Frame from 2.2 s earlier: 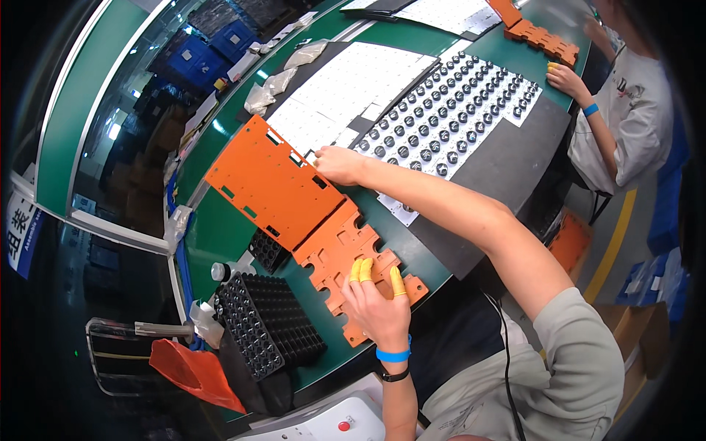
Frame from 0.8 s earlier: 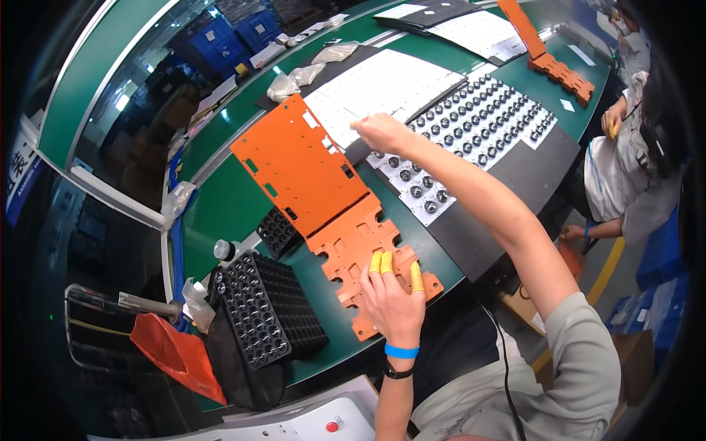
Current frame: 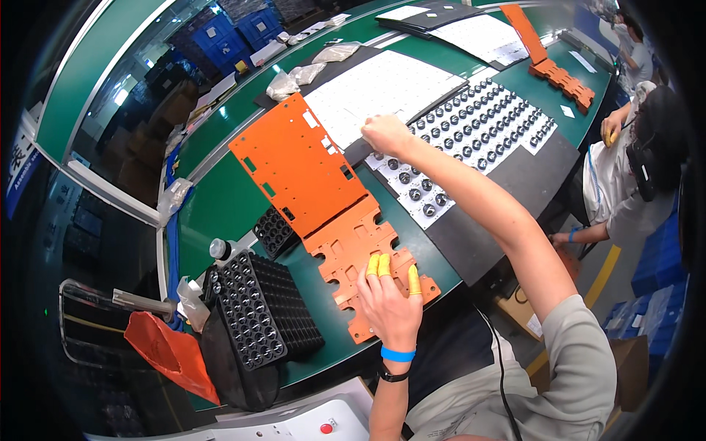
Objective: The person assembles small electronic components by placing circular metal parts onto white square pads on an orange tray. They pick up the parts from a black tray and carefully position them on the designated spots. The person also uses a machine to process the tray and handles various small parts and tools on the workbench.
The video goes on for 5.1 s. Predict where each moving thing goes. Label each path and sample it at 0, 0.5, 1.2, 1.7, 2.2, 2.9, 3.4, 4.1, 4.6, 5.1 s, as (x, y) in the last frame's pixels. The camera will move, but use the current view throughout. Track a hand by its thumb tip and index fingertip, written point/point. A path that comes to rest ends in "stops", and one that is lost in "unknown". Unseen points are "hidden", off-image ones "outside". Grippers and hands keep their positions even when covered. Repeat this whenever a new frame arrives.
stack of white square boards: hidden hidden hidden hidden (360, 126) (390, 219) (391, 218) stops
right hand: (374, 138)/(374, 136) (375, 144)/(378, 142) (367, 138)/(362, 125) (369, 133)/(362, 124) (370, 147)/(356, 130) (391, 142)/(396, 133) (400, 123)/(416, 114) (406, 117)/(411, 114) (406, 114)/(411, 112) (406, 118)/(405, 114)

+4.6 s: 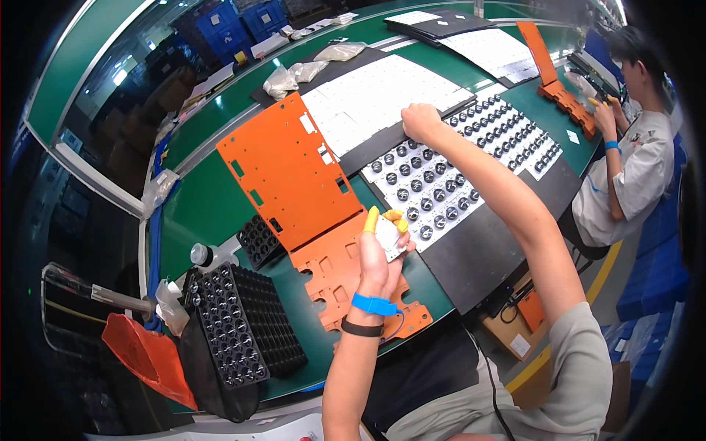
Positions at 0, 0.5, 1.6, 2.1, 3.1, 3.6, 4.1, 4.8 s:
stack of white square boards: (389, 238) (389, 238) (391, 239) (391, 240) (354, 279) (346, 352) (362, 358) hidden
left hand: (374, 209)/(396, 217) (373, 209)/(395, 217) (379, 210)/(402, 212) (377, 211)/(402, 211) (335, 261)/(361, 241) (313, 342)/(325, 327) (336, 341)/(352, 327) (327, 330)/(337, 305)
right hand: (407, 124)/(412, 122) (406, 128)/(405, 124) (424, 120)/(419, 117) (422, 113)/(418, 108) (373, 298)/(359, 274) (240, 334)/(237, 319) (203, 295)/(207, 279) (203, 293)/(204, 286)

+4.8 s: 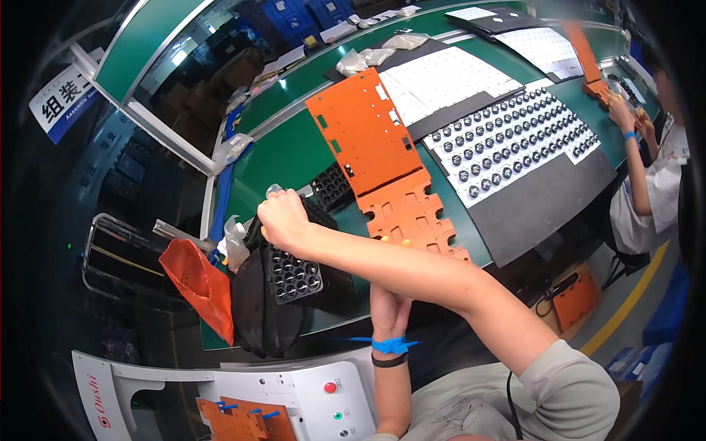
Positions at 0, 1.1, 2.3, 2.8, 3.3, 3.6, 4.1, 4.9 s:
stack of white square boards: hidden (389, 291) (390, 279) (396, 277) (402, 272) (407, 272) (415, 262) (405, 263)
white square circuit board: hidden hidden (396, 273) (403, 275) (416, 272) (424, 269) (435, 246) (427, 192)
round black metal part: hidden (261, 232) (407, 274) (410, 278) (423, 275) (431, 269) (442, 241) hidden
left hand: (381, 263)/(391, 247) (370, 270)/(381, 253) (374, 261)/(395, 250) (385, 257)/(403, 254) (399, 255)/(415, 253) (408, 256)/(419, 249) (426, 250)/(429, 238) (406, 249)/(412, 234)
right hand: (273, 225)/(275, 219) (265, 233)/(276, 219) (417, 281)/(407, 261) (421, 290)/(417, 269) (425, 289)/(428, 263) (433, 283)/(433, 256) (443, 252)/(443, 226) (434, 189)/(453, 197)

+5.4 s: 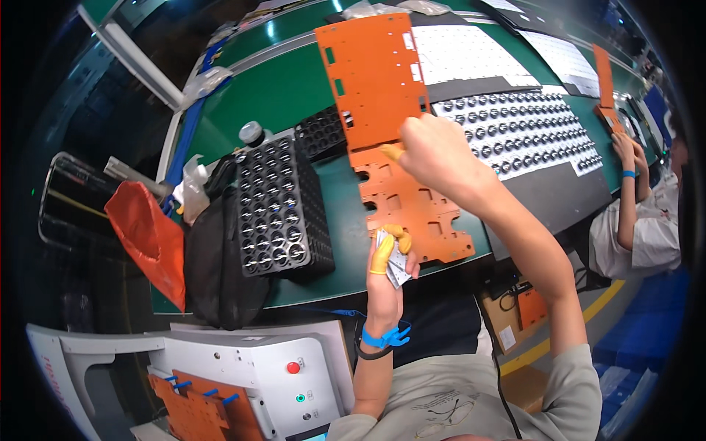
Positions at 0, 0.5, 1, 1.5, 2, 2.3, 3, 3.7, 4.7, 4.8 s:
stack of white square boards: (394, 261) (380, 276) (371, 270) (378, 284) (391, 290) (395, 292) (404, 295) (405, 282) (381, 278) (381, 279)
white square circuit board: hidden hidden (374, 260) (392, 268) (413, 263) (419, 261) (426, 266) (429, 251) (442, 193) (446, 192)
round black metal part: hidden (244, 155) (269, 174) (410, 263) (429, 252) (427, 247) (431, 255) (439, 250) hidden hidden
left hand: (385, 240)/(403, 232) (363, 256)/(387, 240) (345, 257)/(371, 249) (372, 272)/(376, 237) (424, 286)/(385, 239) (435, 283)/(396, 238) (445, 287)/(407, 241) (401, 259)/(410, 232) (370, 257)/(379, 227) (368, 265)/(376, 229)
right hand: (395, 153)/(412, 146) (247, 160)/(258, 147) (279, 188)/(275, 160) (422, 270)/(412, 253) (434, 256)/(439, 248) (430, 253)/(436, 242) (435, 265)/(444, 247) (439, 268)/(447, 237) (454, 187)/(472, 190) (444, 181)/(462, 181)

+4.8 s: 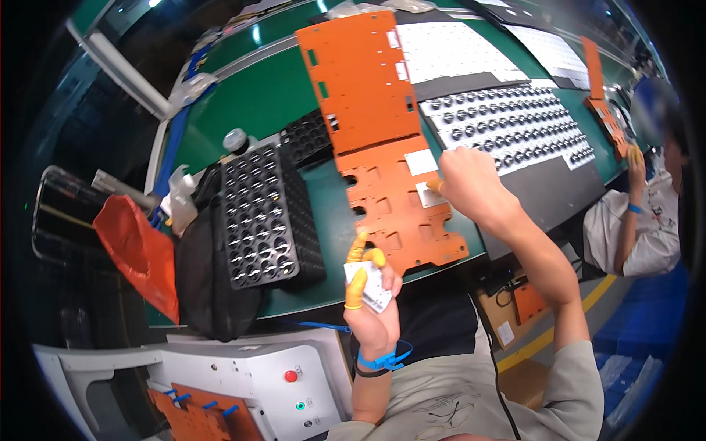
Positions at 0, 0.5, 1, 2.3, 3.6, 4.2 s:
stack of white square boards: (370, 287) (367, 308) (360, 307) (343, 293) (353, 318) (385, 291)
black plastic parts tray: (258, 217) (258, 217) (251, 219) (298, 126) (314, 138) (314, 138)
left hand: (355, 273)/(362, 236) (342, 286)/(352, 268) (336, 286)/(347, 267) (328, 294)/(341, 256) (323, 301)/(339, 278) (355, 292)/(376, 253)
right hand: (428, 182)/(447, 180) (227, 249)/(244, 177) (234, 217)/(248, 157) (320, 137)/(286, 114) (298, 267)/(300, 259) (423, 271)/(421, 243)

